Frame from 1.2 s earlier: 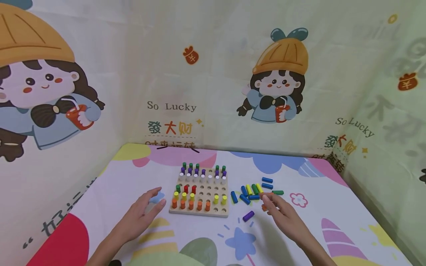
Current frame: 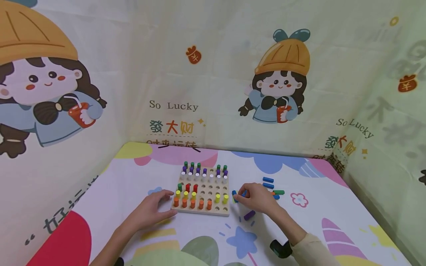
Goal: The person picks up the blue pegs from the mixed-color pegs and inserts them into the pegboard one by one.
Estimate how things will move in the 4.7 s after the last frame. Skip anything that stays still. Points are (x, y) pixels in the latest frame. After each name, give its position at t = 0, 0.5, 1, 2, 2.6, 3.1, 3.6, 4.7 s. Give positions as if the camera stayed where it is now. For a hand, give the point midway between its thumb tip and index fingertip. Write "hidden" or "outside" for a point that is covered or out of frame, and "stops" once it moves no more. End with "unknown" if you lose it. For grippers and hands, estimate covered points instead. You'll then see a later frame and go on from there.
blue cylindrical peg: (235, 196) (235, 194) (234, 195) (228, 177) (213, 174) (204, 174) (197, 173) (186, 180)
right hand: (237, 200) (236, 202) (237, 202) (231, 182) (215, 179) (204, 177) (196, 176) (184, 181)

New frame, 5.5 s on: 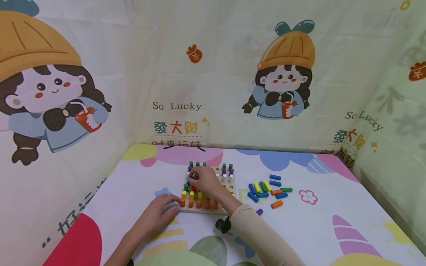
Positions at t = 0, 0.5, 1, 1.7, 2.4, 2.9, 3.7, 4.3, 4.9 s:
right hand: (187, 180) (186, 181) (187, 180) (192, 181) (202, 184) (209, 188) (227, 189) (241, 192) (252, 200)

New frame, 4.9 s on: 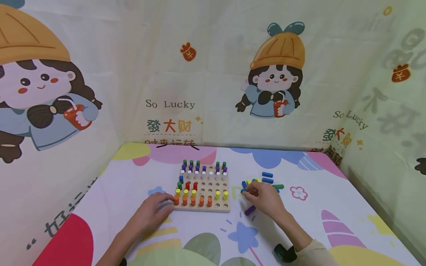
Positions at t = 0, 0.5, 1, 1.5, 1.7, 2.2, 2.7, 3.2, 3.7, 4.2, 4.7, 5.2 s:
blue cylindrical peg: (244, 192) (245, 194) (245, 193) (245, 193) (245, 193) (245, 193) (244, 192) (241, 189) (235, 184) (228, 181) (221, 179) (214, 178)
right hand: (245, 196) (251, 200) (250, 200) (250, 200) (250, 200) (250, 200) (248, 197) (245, 193) (238, 190) (231, 186) (223, 184) (216, 183)

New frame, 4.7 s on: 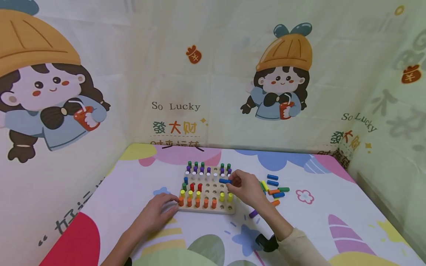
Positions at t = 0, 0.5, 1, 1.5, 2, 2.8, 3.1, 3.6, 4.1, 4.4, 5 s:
blue cylindrical peg: (225, 181) (219, 180) (213, 179) (206, 179) (200, 180) (196, 180) stops
right hand: (228, 186) (221, 185) (215, 182) (207, 181) (200, 180) (194, 179) (194, 180) (192, 181) (194, 181) (195, 182) (202, 186)

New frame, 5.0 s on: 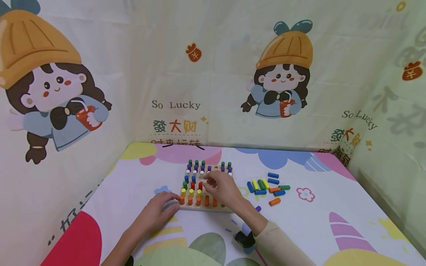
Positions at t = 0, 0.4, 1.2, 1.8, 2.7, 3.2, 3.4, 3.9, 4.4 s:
right hand: (202, 184) (207, 186) (218, 188) (228, 186) (242, 188) (246, 191) (247, 191) (251, 193) (251, 192)

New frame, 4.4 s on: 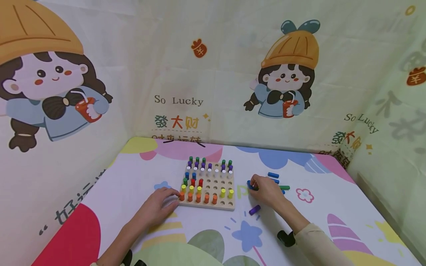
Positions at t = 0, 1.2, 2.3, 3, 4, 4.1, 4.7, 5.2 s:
blue cylindrical peg: (250, 185) (248, 184) (235, 180) (227, 178) (211, 177) (209, 177) (204, 178) (203, 176)
right hand: (251, 191) (251, 190) (238, 185) (228, 181) (212, 179) (211, 179) (205, 179) (202, 178)

